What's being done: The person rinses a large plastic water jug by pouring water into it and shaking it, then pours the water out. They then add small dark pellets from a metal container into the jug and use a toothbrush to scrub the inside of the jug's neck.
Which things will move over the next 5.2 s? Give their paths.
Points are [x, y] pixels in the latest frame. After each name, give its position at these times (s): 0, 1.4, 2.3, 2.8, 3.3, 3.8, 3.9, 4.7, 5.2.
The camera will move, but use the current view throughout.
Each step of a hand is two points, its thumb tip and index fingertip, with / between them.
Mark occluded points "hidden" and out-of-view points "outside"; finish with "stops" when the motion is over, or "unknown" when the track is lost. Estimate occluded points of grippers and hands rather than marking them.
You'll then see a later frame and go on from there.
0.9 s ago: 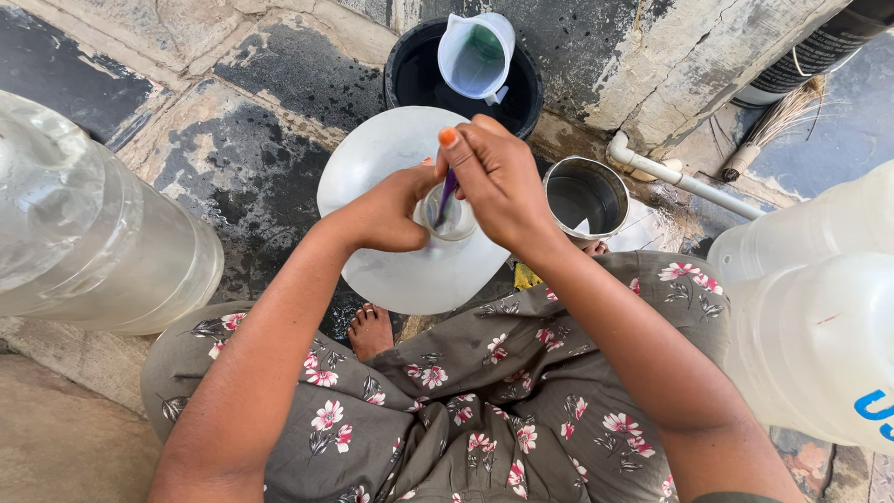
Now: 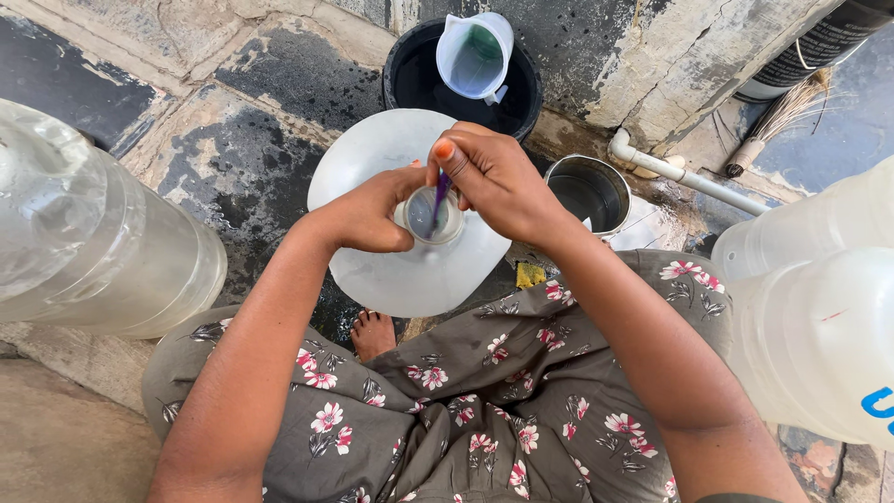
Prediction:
purple toothbrush: [440, 191] [477, 202] [483, 206] [446, 214] [479, 193] [472, 195] [454, 197] [434, 203] [412, 239]
left hand: [403, 241]/[446, 198] [409, 252]/[444, 197] [417, 255]/[451, 194] [452, 233]/[438, 160] [405, 246]/[436, 184] [400, 237]/[431, 177] [397, 234]/[432, 177] [403, 251]/[431, 192] [415, 260]/[434, 221]
right hand: [438, 144]/[433, 180] [527, 167]/[501, 188] [516, 160]/[501, 191] [425, 175]/[433, 173] [526, 149]/[499, 172] [545, 148]/[510, 162] [509, 158]/[484, 173] [418, 168]/[430, 181] [399, 237]/[416, 217]

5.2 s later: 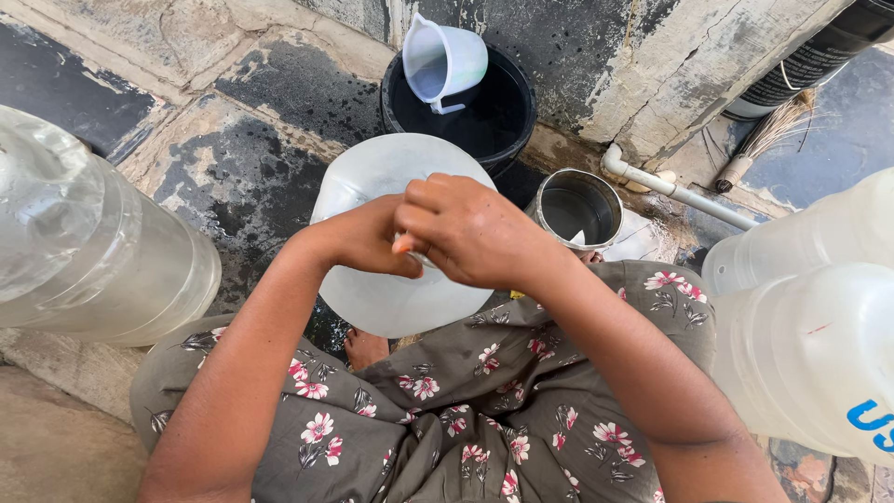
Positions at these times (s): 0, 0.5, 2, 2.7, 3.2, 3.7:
purple toothbrush: [413, 253] [435, 206] [440, 240] hidden hidden [432, 201]
left hand: [414, 274]/[433, 236] [409, 260]/[443, 201] [405, 275]/[451, 218] [402, 274]/[438, 225] [437, 274]/[453, 206] [421, 257]/[439, 182]
right hand: [401, 250]/[418, 232] [438, 156]/[438, 188] [444, 210]/[459, 229] [410, 224]/[418, 218] [411, 220]/[425, 217] [441, 182]/[431, 181]

